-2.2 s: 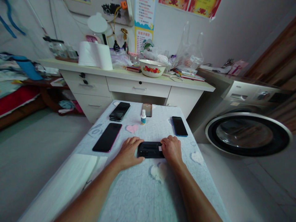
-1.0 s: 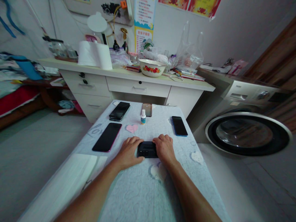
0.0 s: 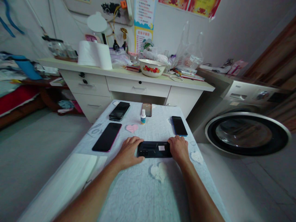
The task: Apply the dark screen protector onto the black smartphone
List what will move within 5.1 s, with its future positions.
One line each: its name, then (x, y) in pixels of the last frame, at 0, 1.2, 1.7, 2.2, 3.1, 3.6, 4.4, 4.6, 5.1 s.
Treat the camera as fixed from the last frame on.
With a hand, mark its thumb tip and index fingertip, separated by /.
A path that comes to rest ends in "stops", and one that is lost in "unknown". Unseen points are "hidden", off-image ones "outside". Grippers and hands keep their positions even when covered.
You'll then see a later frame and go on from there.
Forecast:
small orange wiping cloth: hidden hidden hidden (163, 145) (154, 146) (153, 146) (153, 151) (152, 150) (152, 147)
right hand: (170, 140)/(169, 142) (155, 142)/(152, 142) (155, 142)/(153, 143) (164, 142)/(161, 142) (155, 146)/(153, 145) (155, 148)/(152, 147) (155, 152)/(151, 153) (154, 151)/(151, 151) (153, 147)/(151, 147)

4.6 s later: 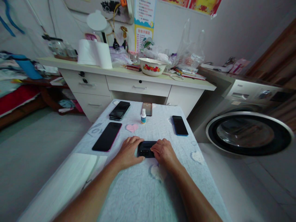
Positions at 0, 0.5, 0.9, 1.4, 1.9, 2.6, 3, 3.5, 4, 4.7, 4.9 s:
small orange wiping cloth: (153, 150) (152, 146) (153, 150) (152, 156) (151, 154) (150, 151) (149, 157) (154, 149) (156, 147) (154, 147) (156, 144)
right hand: (155, 151)/(151, 151) (153, 147)/(151, 146) (154, 151)/(151, 151) (154, 157)/(151, 159) (153, 155)/(150, 156) (151, 152)/(147, 152) (152, 158)/(147, 160) (157, 149)/(153, 149) (158, 148)/(155, 148) (156, 148)/(153, 148) (157, 144)/(154, 144)

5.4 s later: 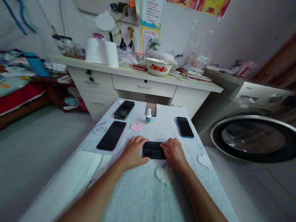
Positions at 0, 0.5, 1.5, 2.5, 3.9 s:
small orange wiping cloth: (162, 146) (157, 153) (154, 159) (155, 159) (159, 159)
right hand: (165, 148)/(160, 146) (160, 153)/(156, 155) (158, 160)/(153, 161) (157, 160)/(154, 162) (162, 158)/(159, 161)

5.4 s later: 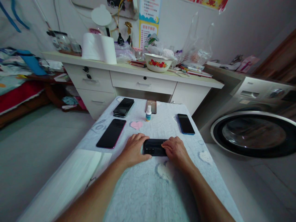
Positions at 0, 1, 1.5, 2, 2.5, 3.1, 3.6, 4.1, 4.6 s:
small orange wiping cloth: (164, 147) (156, 153) (158, 147) (168, 141) (162, 140) (156, 147) (156, 156) (162, 150) (168, 141)
right hand: (166, 147)/(162, 147) (159, 153)/(155, 156) (160, 147)/(157, 147) (168, 139)/(166, 140) (163, 140)/(160, 141) (157, 148)/(153, 147) (159, 157)/(154, 159) (166, 149)/(161, 151) (169, 140)/(166, 140)

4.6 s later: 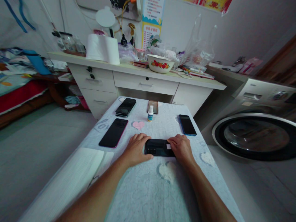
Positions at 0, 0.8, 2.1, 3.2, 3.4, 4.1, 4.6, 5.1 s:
small orange wiping cloth: (170, 142) (171, 141) (168, 147) (159, 157) (162, 157) (169, 151) (169, 144) (168, 147)
right hand: (171, 141)/(168, 141) (172, 140)/(169, 141) (169, 147)/(166, 148) (162, 158)/(157, 159) (165, 157)/(162, 159) (172, 151)/(168, 153) (171, 143)/(168, 144) (170, 147)/(166, 147)

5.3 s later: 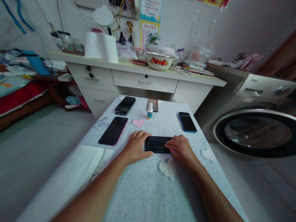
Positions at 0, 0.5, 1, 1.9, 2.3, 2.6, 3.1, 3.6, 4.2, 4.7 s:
small orange wiping cloth: (167, 146) (163, 150) (169, 151) (169, 144) (169, 141) (171, 140) stops
right hand: (169, 146)/(165, 147) (167, 150)/(162, 152) (174, 151)/(168, 153) (171, 143)/(168, 143) (172, 141)/(169, 141) stops

